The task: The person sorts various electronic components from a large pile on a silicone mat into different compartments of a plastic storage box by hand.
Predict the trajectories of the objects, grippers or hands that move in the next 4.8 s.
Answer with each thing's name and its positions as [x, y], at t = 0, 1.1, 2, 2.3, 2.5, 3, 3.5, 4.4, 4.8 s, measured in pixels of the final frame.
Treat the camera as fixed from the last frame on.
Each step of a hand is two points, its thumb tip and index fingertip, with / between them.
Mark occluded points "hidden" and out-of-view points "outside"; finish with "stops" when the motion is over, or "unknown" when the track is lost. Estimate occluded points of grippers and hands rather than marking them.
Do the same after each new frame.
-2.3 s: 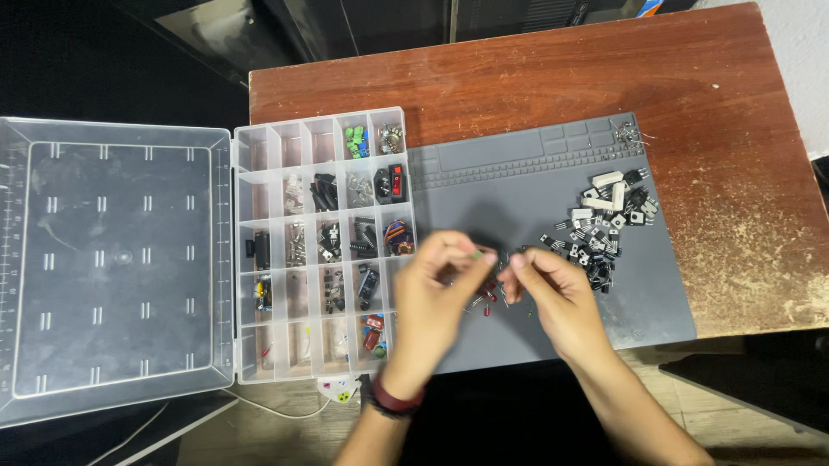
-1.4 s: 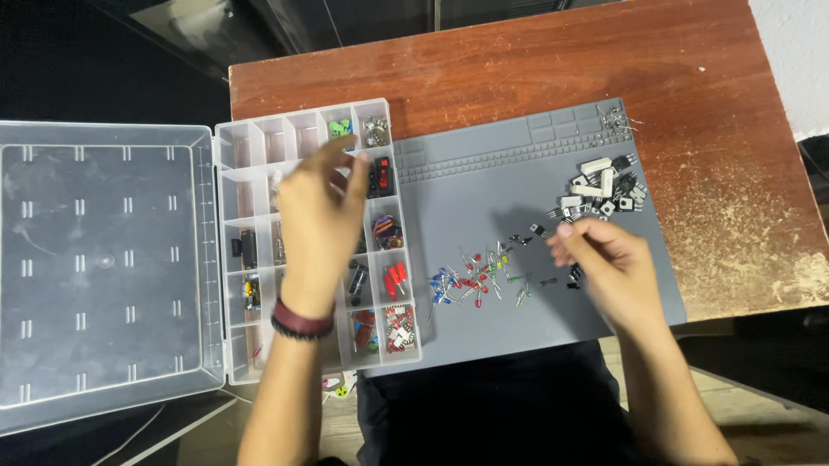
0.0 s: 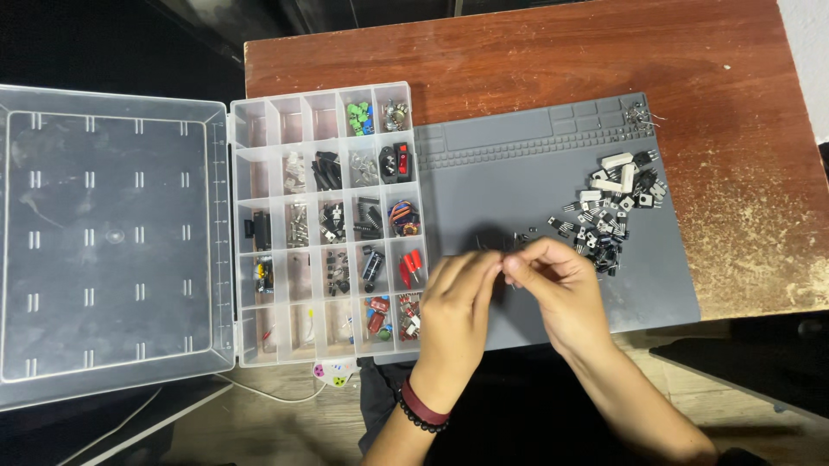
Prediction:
tiny black component: [501, 260] [334, 268] hidden hidden hidden hidden hidden hidden hidden
small black transistor: hidden hidden [529, 237] [537, 231] [538, 235] [515, 256] [501, 252] hidden hidden
left hand: [493, 268]/[498, 256] [333, 275]/[325, 266] [447, 281]/[447, 274] [465, 280]/[465, 275] [496, 274]/[495, 238] [513, 265]/[510, 275] [496, 257]/[494, 249] [275, 203]/[283, 254] [286, 197]/[289, 243]
right hand: [507, 262]/[516, 272] [525, 243]/[526, 259] [536, 244]/[532, 237] [548, 241]/[541, 236] [551, 237]/[544, 236] [525, 251]/[512, 267] [511, 254]/[502, 264] [532, 244]/[542, 282] [572, 219]/[577, 261]

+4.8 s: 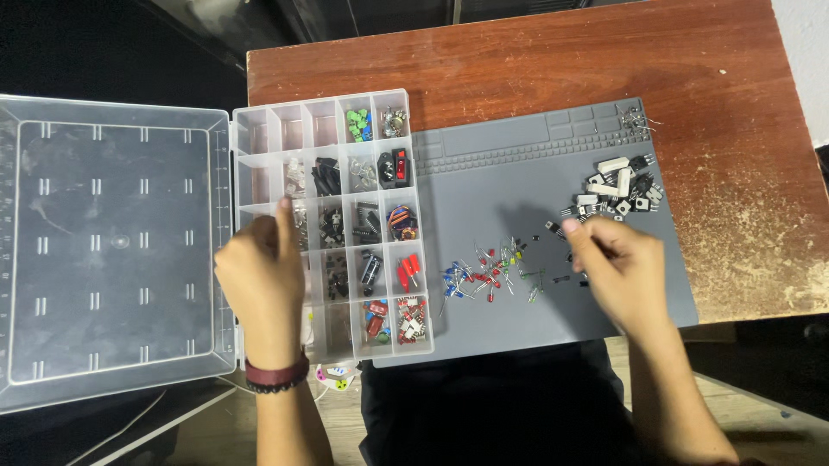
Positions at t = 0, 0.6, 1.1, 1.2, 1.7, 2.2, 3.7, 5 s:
small black transistor: [552, 227] [545, 234] [535, 228] [543, 223] [506, 242] [484, 261] [330, 267] hidden
small black transistor: hidden hidden hidden hidden hidden hidden [518, 244] [496, 260]
left hand: [286, 202]/[289, 247] [434, 251]/[428, 270] [493, 271]/[486, 284] [498, 266]/[495, 266] [496, 259]/[503, 244] [480, 259]/[491, 256] [325, 278]/[326, 268] [490, 271]/[490, 255]
right hand: [567, 222]/[573, 264] [551, 237]/[544, 230] [537, 228]/[535, 227] [545, 221]/[541, 218] [505, 253]/[509, 235] [491, 265]/[491, 255] [524, 251]/[517, 238] [503, 256]/[490, 269]

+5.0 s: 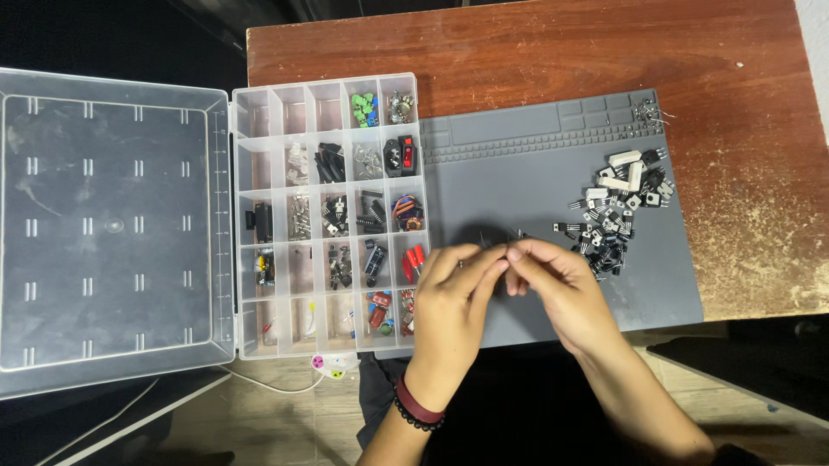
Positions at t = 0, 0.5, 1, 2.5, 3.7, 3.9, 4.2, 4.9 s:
small black transistor: [506, 254] [501, 265] [347, 261] hidden hidden hidden hidden hidden
small black transistor: hidden hidden [523, 242] [494, 255] [492, 255] [469, 263] [333, 264] hidden
left hand: [502, 264]/[502, 248] [492, 269]/[496, 259] [347, 269]/[341, 261] [488, 267]/[493, 246] [477, 281]/[488, 258] [461, 277]/[465, 264] [333, 271]/[322, 263] [356, 266]/[348, 252]
right hand: [512, 249]/[498, 263] [509, 269]/[489, 268] [528, 249]/[523, 248] [499, 262]/[490, 261] [497, 262]/[492, 275] [504, 256]/[498, 270] [541, 228]/[533, 220] [535, 231]/[529, 227]

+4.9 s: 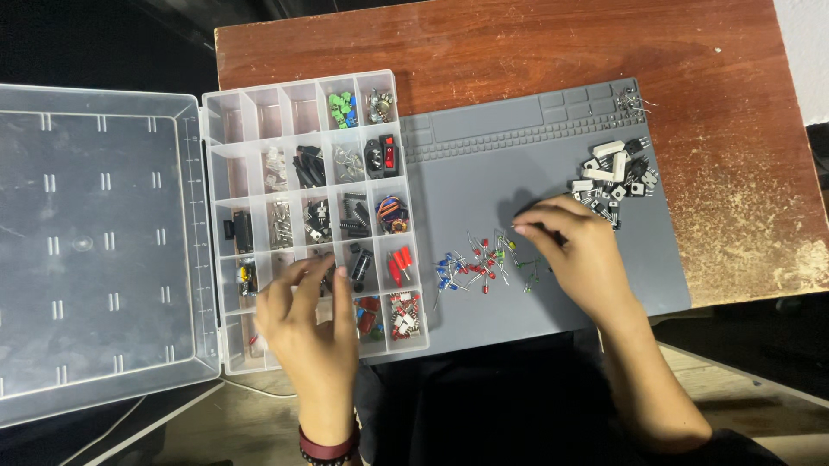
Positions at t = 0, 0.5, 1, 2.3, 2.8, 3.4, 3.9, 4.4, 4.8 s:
small black transistor: [513, 225] [478, 267] [442, 284] hidden hidden hidden hidden hidden hidden
left hand: [339, 274]/[331, 259] [468, 284]/[473, 263] [435, 290]/[440, 286] [399, 283]/[401, 268] [456, 288]/[462, 272] [469, 294]/[472, 283] [453, 290]/[457, 297] [460, 293]/[464, 277] [464, 296]/[470, 279]
right hand: [520, 227]/[515, 224] [484, 263]/[483, 275] [450, 285]/[462, 307] [560, 240]/[565, 223] [529, 236]/[523, 210] [478, 275]/[492, 294] [478, 291]/[466, 281] [478, 284]/[476, 282] [482, 277]/[475, 299]

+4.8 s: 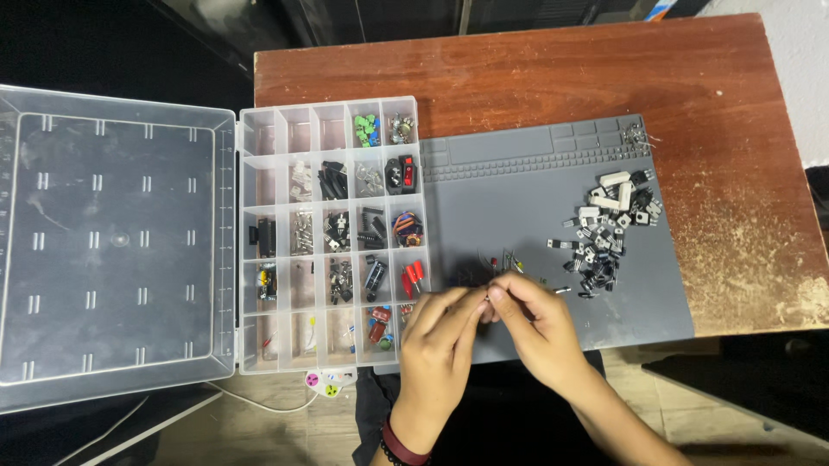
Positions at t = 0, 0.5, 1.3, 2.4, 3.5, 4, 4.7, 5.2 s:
small black diode: [488, 294] [464, 301] [463, 299] [465, 308] [445, 311] [353, 258] [309, 215] [278, 185]
left hand: [477, 307]/[483, 290] [447, 296]/[457, 303] [454, 306]/[465, 298] [459, 310]/[468, 314] [434, 319]/[441, 310] [355, 269]/[345, 268] [255, 186]/[261, 169] [357, 251]/[353, 236]
right hand: [494, 291]/[486, 312] [473, 309]/[473, 302] [471, 303]/[473, 311] [473, 317]/[470, 307] [488, 303]/[491, 315] [573, 263]/[571, 254] [632, 246]/[635, 238] [573, 268]/[570, 262]

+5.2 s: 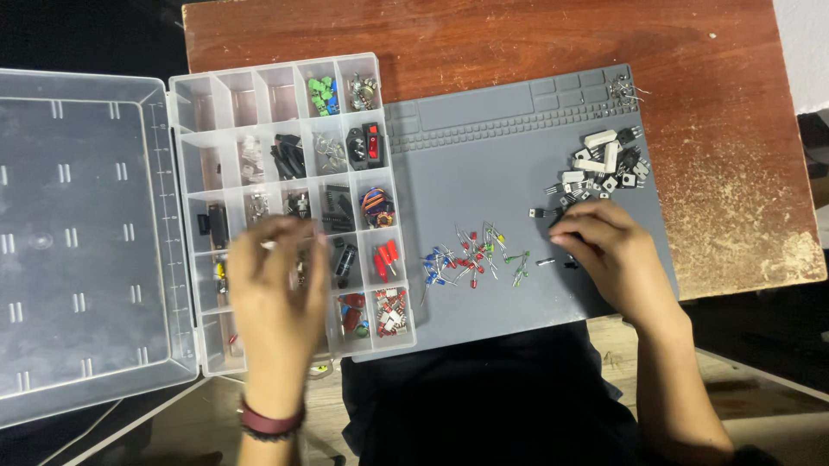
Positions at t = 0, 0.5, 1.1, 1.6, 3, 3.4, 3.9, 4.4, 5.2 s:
small black diode: [552, 233] [497, 241] [486, 260] [490, 251] [471, 264] [233, 192] hidden hidden hidden
black diode with silver leads: [545, 261] [545, 261] [545, 261] [545, 261] [545, 261] [545, 261] [545, 261] [543, 263] [491, 264]
left hand: [319, 238]/[313, 222] [476, 276]/[477, 244] [477, 267]/[488, 252] [485, 268]/[486, 249] [457, 276]/[465, 263] [231, 191]/[222, 197] [205, 162]/[211, 188] [389, 248]/[389, 246] [482, 283]/[484, 263]
right hand: [557, 240]/[555, 233] [513, 245]/[514, 231] [493, 269]/[488, 250] [497, 251]/[491, 240] [478, 264]/[476, 281] [529, 247]/[523, 263] [577, 232]/[576, 241] [551, 270]/[547, 259] [497, 264]/[504, 273]

